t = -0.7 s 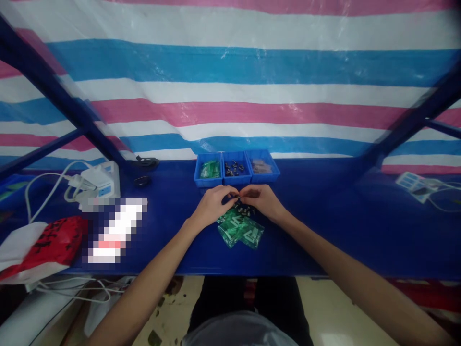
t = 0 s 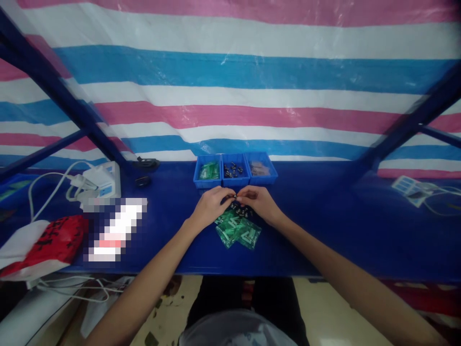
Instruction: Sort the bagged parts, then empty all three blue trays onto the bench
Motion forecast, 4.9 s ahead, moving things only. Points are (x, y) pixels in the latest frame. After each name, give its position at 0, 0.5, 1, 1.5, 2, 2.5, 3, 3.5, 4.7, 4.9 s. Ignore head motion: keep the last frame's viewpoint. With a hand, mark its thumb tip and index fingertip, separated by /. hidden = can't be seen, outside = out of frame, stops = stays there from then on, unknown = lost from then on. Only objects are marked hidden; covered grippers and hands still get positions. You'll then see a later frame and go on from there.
left hand: (233, 199)/(236, 196) (233, 200)/(237, 195) (234, 199)/(237, 195) (234, 199)/(238, 196) (236, 197)/(236, 197) (235, 198)/(239, 195) (236, 200)/(237, 199) (232, 195)/(232, 193) (223, 193)/(228, 191) (224, 193)/(229, 191)
right hand: (235, 200)/(238, 198) (237, 199)/(238, 198) (237, 200)/(237, 198) (238, 195)/(237, 198) (238, 197)/(236, 195) (240, 195)/(238, 202) (239, 196)/(236, 197) (240, 194)/(243, 194) (233, 206)/(232, 207) (235, 205)/(233, 207)

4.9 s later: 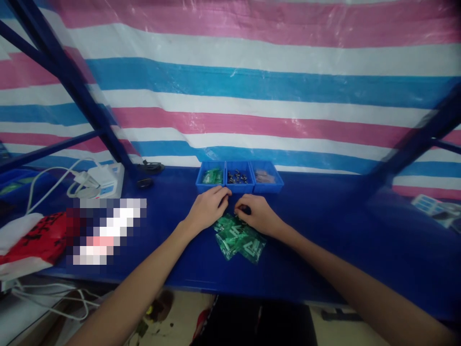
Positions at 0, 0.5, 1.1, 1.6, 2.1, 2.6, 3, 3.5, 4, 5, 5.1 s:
small black capacitor: (236, 211) (237, 201) (236, 202) (237, 199) (237, 198) (239, 200) (238, 199) (239, 198) (238, 197) hidden hidden
left hand: (227, 197)/(232, 195) (236, 208)/(235, 204) (236, 206)/(235, 204) (235, 201)/(237, 195) (236, 202)/(239, 199) (238, 203)/(238, 202) (235, 202)/(241, 197) (236, 201)/(240, 196) (235, 200)/(243, 194) (231, 196)/(235, 193) (230, 197)/(233, 196)
right hand: (238, 211)/(236, 213) (241, 200)/(237, 203) (240, 202)/(237, 200) (238, 202)/(238, 202) (240, 199)/(239, 200) (242, 202)/(240, 202) (241, 201)/(240, 204) (241, 200)/(238, 203) (240, 200)/(243, 209) (245, 177)/(240, 175) (244, 178)/(239, 174)

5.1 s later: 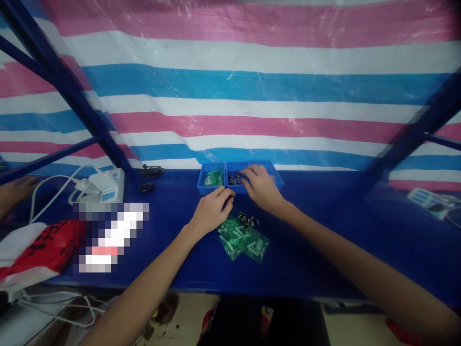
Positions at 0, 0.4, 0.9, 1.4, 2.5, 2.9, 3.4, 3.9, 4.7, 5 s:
small black capacitor: hidden hidden (240, 212) (240, 202) (238, 202) (240, 199) (240, 198) (239, 199) (239, 200) hidden
left hand: (232, 199)/(235, 198) (234, 208)/(237, 210) (231, 204)/(236, 204) (235, 209)/(237, 210) (236, 205)/(236, 205) (240, 203)/(238, 203) (237, 200)/(243, 196) (237, 202)/(242, 197) (238, 201)/(239, 200) (226, 193)/(226, 184)
right hand: (245, 179)/(239, 176) (243, 215)/(241, 212) (245, 215)/(241, 216) (246, 203)/(242, 203) (240, 201)/(239, 202) (244, 201)/(240, 203) (240, 201)/(241, 207) (238, 200)/(245, 207) (241, 203)/(239, 201) (241, 181)/(242, 181)

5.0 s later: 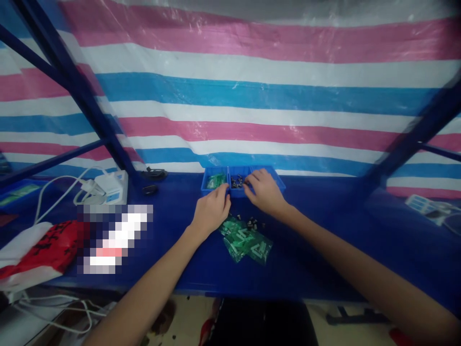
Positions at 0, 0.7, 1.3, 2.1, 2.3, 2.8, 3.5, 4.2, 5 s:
small black capacitor: hidden (240, 212) (240, 203) (240, 200) (241, 200) (240, 201) (242, 200) (242, 200) hidden
left hand: (230, 196)/(230, 187) (234, 216)/(226, 213) (240, 206)/(236, 206) (238, 205)/(241, 201) (239, 204)/(241, 199) (239, 203)/(240, 204) (239, 202)/(244, 198) (241, 202)/(242, 203) (234, 202)/(239, 196)
right hand: (245, 184)/(245, 184) (241, 211)/(241, 214) (243, 208)/(239, 205) (243, 202)/(242, 205) (243, 201)/(243, 206) (241, 204)/(243, 211) (243, 204)/(245, 212) (245, 202)/(240, 201) (247, 194)/(242, 194)

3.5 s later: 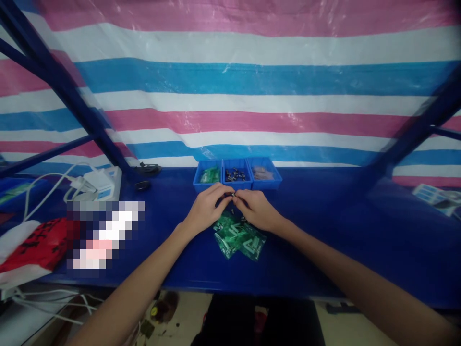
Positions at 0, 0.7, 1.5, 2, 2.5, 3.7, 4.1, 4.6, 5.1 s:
small black capacitor: hidden hidden hidden (231, 210) (233, 199) stops
left hand: (230, 197)/(236, 193) (233, 197)/(234, 198) (225, 196)/(231, 190) (225, 198)/(230, 197) (230, 203)/(232, 200) (232, 200)/(234, 197) (229, 197)/(234, 195) (233, 203)/(231, 205) (232, 199)/(231, 201)
right hand: (235, 198)/(237, 207) (237, 197)/(232, 195) (239, 188)/(234, 189) (233, 211)/(231, 212) (238, 202)/(235, 203) (236, 195)/(236, 206) (234, 199)/(234, 206) (234, 199)/(234, 198) (237, 197)/(232, 196)

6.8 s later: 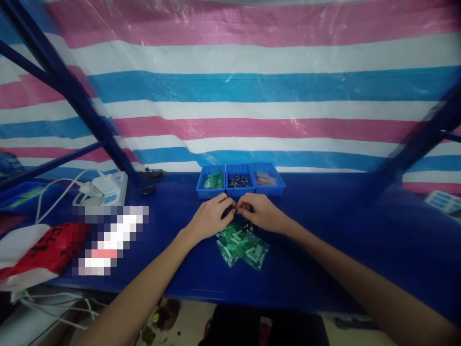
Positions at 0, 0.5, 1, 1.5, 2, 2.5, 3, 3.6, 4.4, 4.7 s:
left hand: (233, 210)/(235, 210) (235, 208)/(233, 210) (234, 205)/(235, 206) (233, 207)/(235, 204) (235, 206)/(235, 207) (232, 205)/(237, 199) (234, 206)/(235, 206) stops
right hand: (241, 210)/(239, 213) (240, 203)/(236, 207) (237, 205)/(238, 210) (236, 204)/(240, 212) (240, 202)/(234, 202) (237, 203)/(238, 207) (238, 202)/(237, 203) (239, 204)/(232, 206) (250, 221)/(245, 217) (248, 221)/(246, 224)

